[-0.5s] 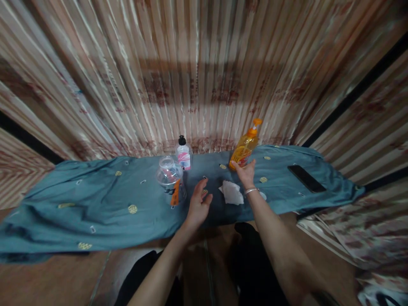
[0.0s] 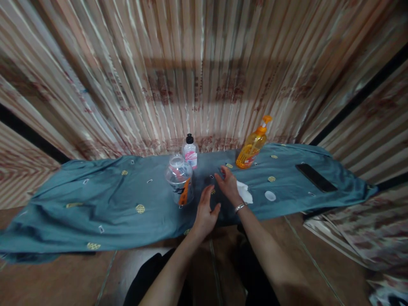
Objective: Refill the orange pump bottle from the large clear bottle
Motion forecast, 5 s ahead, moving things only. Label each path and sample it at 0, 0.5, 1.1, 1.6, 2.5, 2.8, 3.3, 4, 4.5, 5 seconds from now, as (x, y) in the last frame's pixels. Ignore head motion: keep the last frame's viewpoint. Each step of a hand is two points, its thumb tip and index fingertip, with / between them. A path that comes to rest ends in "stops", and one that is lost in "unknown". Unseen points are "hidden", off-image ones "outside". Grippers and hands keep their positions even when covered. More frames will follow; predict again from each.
small clear bottle with pink label: (190, 155) (191, 156) (215, 179) (212, 185) (220, 190) stops
black bottle cap: (189, 139) (189, 139) (218, 155) (211, 160) (224, 165) stops
left hand: (217, 204)/(214, 186) (217, 198)/(205, 180) (222, 198)/(201, 176) (221, 201)/(200, 177) (227, 211)/(210, 180) stops
right hand: (213, 173)/(218, 166) (185, 162)/(193, 152) (210, 184)/(215, 180) (214, 177)/(216, 167) (222, 167)/(220, 166) (224, 165)/(225, 166) (224, 165)/(220, 165) (221, 167)/(224, 166) stops

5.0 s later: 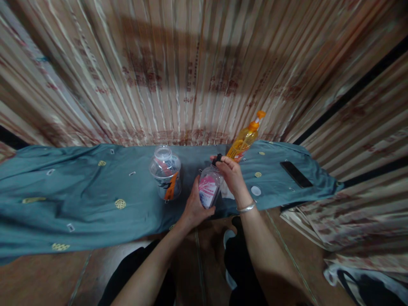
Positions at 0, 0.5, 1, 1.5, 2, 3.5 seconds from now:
small clear bottle with pink label: (210, 186) (209, 185) (210, 186) (208, 184) (210, 185) (201, 179)
black bottle cap: (217, 159) (217, 158) (221, 157) (249, 169) (246, 181) (246, 184)
left hand: (213, 207)/(199, 175) (213, 206)/(198, 176) (213, 207)/(198, 176) (212, 206)/(196, 175) (213, 207)/(197, 176) (210, 200)/(188, 171)
right hand: (214, 161)/(214, 160) (212, 162)/(213, 159) (216, 159)/(218, 158) (243, 172)/(244, 169) (246, 185)/(242, 180) (208, 185)/(205, 183)

